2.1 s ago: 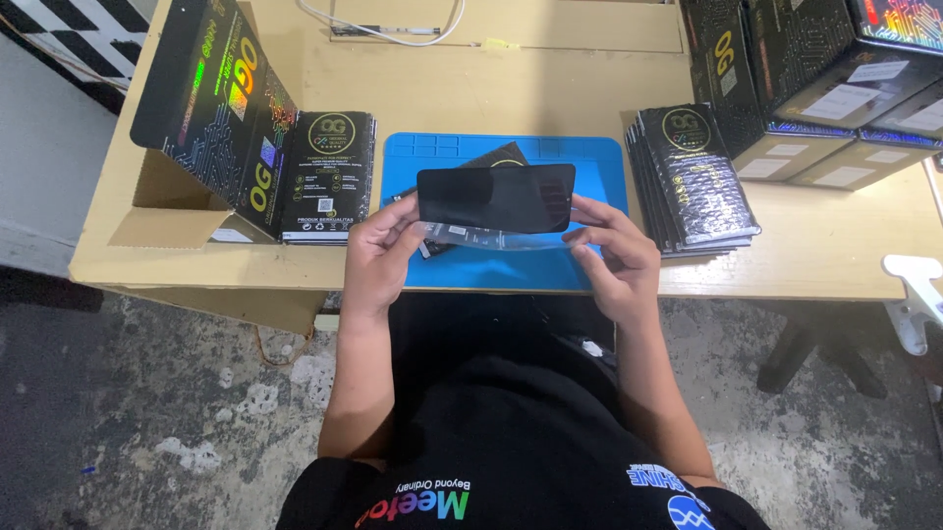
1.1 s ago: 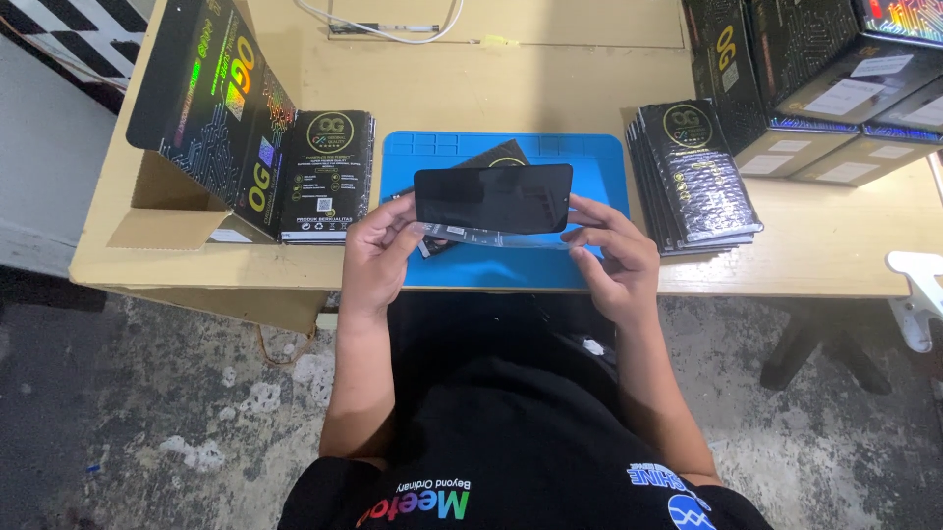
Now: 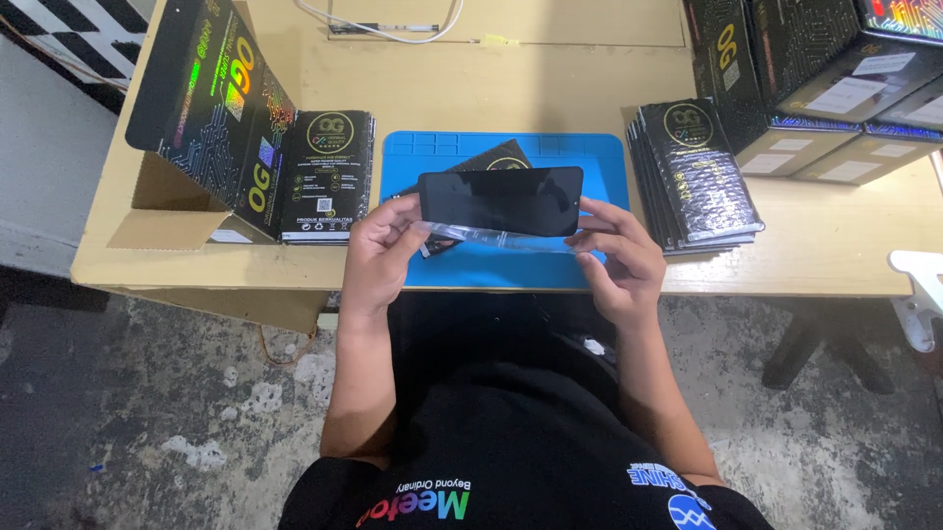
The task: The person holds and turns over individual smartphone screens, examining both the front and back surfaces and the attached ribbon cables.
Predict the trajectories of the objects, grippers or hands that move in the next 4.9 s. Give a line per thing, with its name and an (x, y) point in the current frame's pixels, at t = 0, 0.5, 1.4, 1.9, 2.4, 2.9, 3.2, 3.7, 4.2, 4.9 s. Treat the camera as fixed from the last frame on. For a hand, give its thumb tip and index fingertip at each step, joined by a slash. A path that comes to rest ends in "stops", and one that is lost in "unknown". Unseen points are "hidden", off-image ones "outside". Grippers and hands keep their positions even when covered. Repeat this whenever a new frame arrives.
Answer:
smartphone screen with printed film and orange ribbon cable: (500, 203) (503, 207) (505, 211) (507, 213) (503, 209) (504, 214) (503, 216) (504, 224) (496, 239) (503, 247)
left hand: (419, 227)/(424, 204) (432, 228)/(433, 205) (436, 230)/(439, 202) (431, 230)/(437, 206) (425, 229)/(428, 208) (431, 233)/(432, 208) (429, 233)/(435, 210) (435, 241)/(439, 216) (432, 257)/(443, 216) (414, 240)/(427, 230)
right hand: (580, 252)/(576, 252) (581, 255)/(578, 255) (583, 254)/(582, 255) (583, 253)/(580, 256) (578, 264)/(578, 263) (591, 251)/(586, 255) (596, 244)/(597, 245) (586, 246)/(583, 245) (580, 255)/(578, 255) (589, 255)/(585, 259)

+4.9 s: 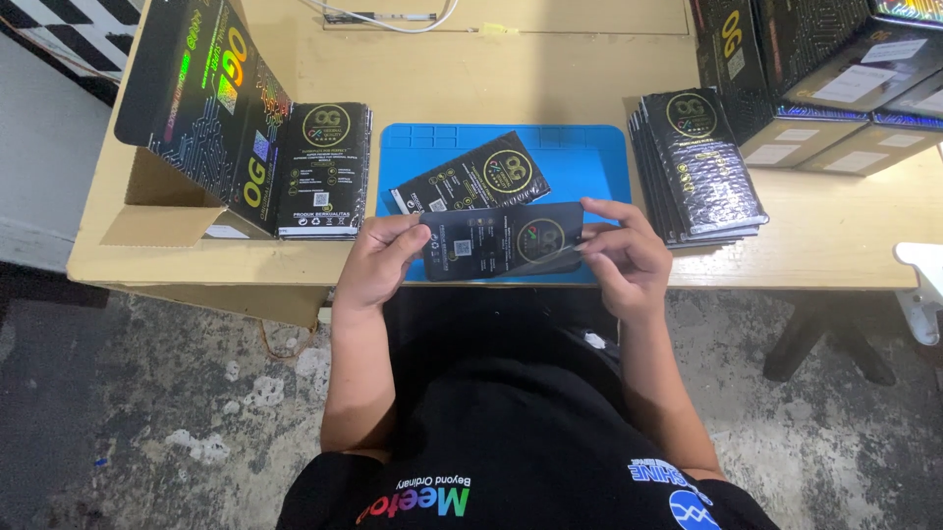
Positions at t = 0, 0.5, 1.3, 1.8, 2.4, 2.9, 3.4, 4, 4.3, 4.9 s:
smartphone screen with printed film and orange ribbon cable: (502, 241) (508, 241) (513, 245) (515, 243) (517, 247) (502, 225) (451, 151) (528, 153) (532, 159) (542, 166)
left hand: (413, 235)/(426, 224) (418, 231)/(430, 240) (426, 235)/(438, 244) (432, 238)/(443, 246) (446, 236)/(443, 266) (420, 226)/(425, 244) (428, 225)/(417, 206) (492, 228)/(485, 208) (490, 233)/(487, 215) (496, 233)/(492, 214)
right hand: (589, 249)/(585, 253) (599, 240)/(593, 245) (611, 231)/(605, 237) (607, 235)/(603, 242) (613, 247)/(610, 260) (606, 228)/(603, 237) (586, 240)/(576, 238) (544, 254)/(546, 192) (534, 254)/(541, 183) (556, 234)/(589, 159)

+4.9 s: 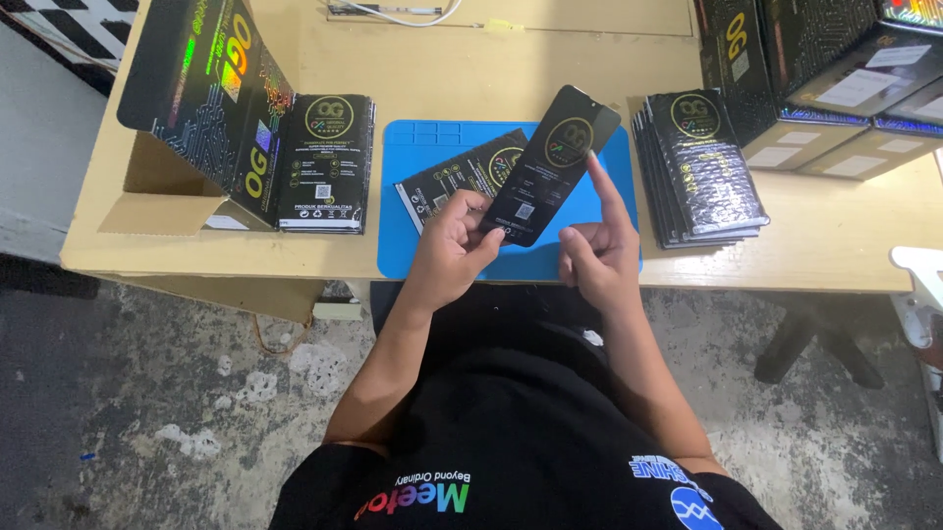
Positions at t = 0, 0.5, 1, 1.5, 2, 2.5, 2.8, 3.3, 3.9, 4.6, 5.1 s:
smartphone screen with printed film and orange ribbon cable: (550, 165) (543, 161) (525, 159) (599, 171) (608, 182) (595, 179) (590, 176) (575, 166) stops
left hand: (502, 231)/(498, 212) (498, 230)/(495, 206) (506, 237)/(490, 192) (571, 249)/(556, 205) (564, 248)/(562, 214) (563, 245)/(554, 215) (555, 247)/(548, 217) (554, 239)/(539, 213) (556, 238)/(545, 213) (557, 241)/(545, 216) (554, 237)/(538, 186)
right hand: (562, 233)/(597, 159) (571, 228)/(606, 154) (531, 241)/(534, 202) (611, 201)/(600, 184) (618, 192)/(595, 202) (655, 175)/(595, 188) (607, 199)/(582, 185) (573, 210)/(564, 197) (603, 196)/(572, 199) (607, 202)/(573, 208) (580, 220)/(565, 194)

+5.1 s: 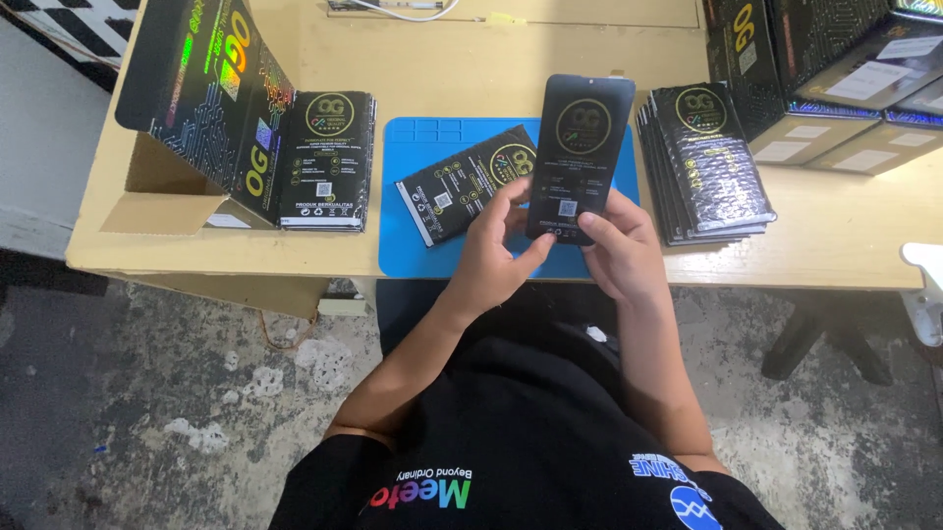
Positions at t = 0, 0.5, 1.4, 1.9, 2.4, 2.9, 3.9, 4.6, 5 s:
smartphone screen with printed film and orange ribbon cable: (578, 159) (570, 158) (478, 152) (491, 162) (485, 162) stops
left hand: (553, 232)/(537, 181) (559, 239)/(548, 174) (490, 229)/(479, 153) (496, 269)/(496, 171) (489, 256)/(480, 158) (497, 264)/(478, 158) (498, 271)/(477, 160) (502, 253)/(493, 171) (503, 251)/(489, 171)
right hand: (579, 215)/(564, 188) (560, 225)/(556, 197) (525, 279)/(508, 250) (532, 287)/(507, 253) (550, 282)/(522, 249) (540, 270)/(522, 241) (539, 261)/(531, 254) (524, 252)/(525, 255) (523, 251)/(523, 254)

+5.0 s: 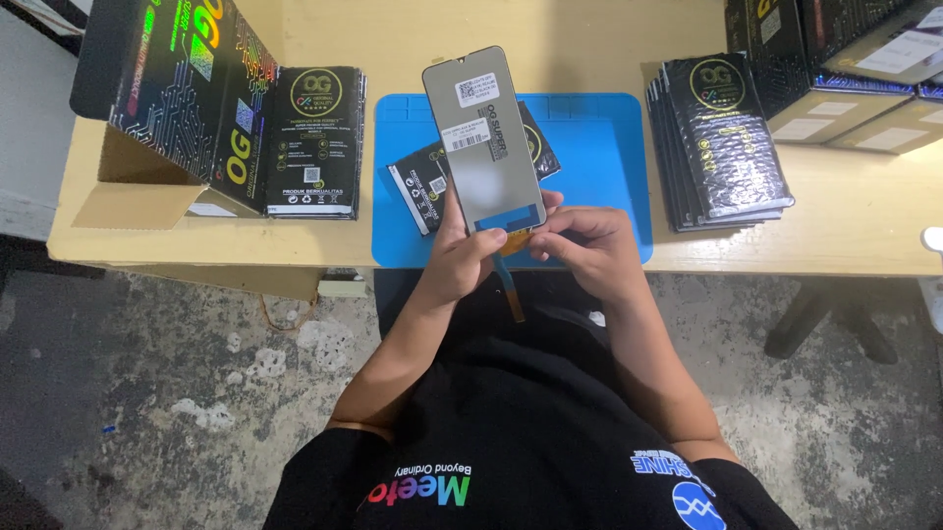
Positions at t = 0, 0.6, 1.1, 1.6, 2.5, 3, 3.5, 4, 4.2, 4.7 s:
smartphone screen with printed film and orange ribbon cable: (485, 143) (479, 142) (473, 142) (475, 141) (478, 147) (475, 136) (482, 140) (480, 137) (484, 127) (504, 142)
left hand: (506, 238)/(491, 150) (510, 244)/(487, 151) (515, 243)/(484, 149) (511, 242)/(486, 151) (516, 269)/(502, 152) (502, 251)/(479, 152) (497, 245)/(489, 141) (489, 232)/(485, 140) (498, 202)/(494, 136) (527, 221)/(499, 127)
right hand: (527, 237)/(528, 240) (536, 244)/(529, 235) (534, 246)/(525, 233) (529, 245)/(528, 240) (501, 266)/(502, 271) (514, 302)/(504, 299) (525, 340)/(521, 338) (525, 325)/(514, 292) (514, 250)/(514, 211) (509, 226)/(513, 191)

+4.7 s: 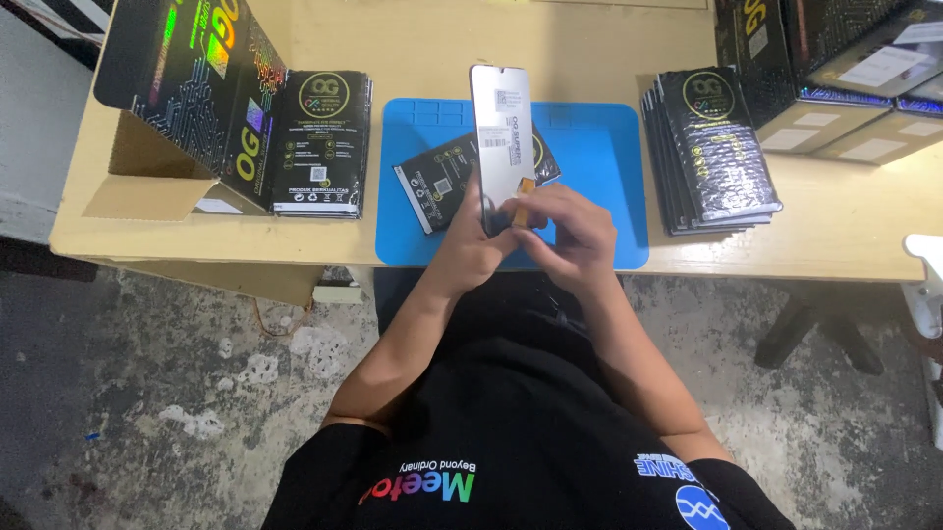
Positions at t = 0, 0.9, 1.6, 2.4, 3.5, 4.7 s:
smartphone screen with printed film and orange ribbon cable: (504, 149) (509, 153) (513, 152) (472, 140) (489, 135) (546, 172)
left hand: (524, 227)/(499, 135) (526, 223)/(522, 142) (526, 230)/(507, 154) (488, 206)/(469, 151) (501, 197)/(483, 133) (534, 241)/(550, 167)
right hand: (508, 230)/(512, 196) (523, 235)/(523, 204) (539, 232)/(523, 222) (476, 255)/(522, 137) (512, 215)/(528, 167) (566, 231)/(541, 227)

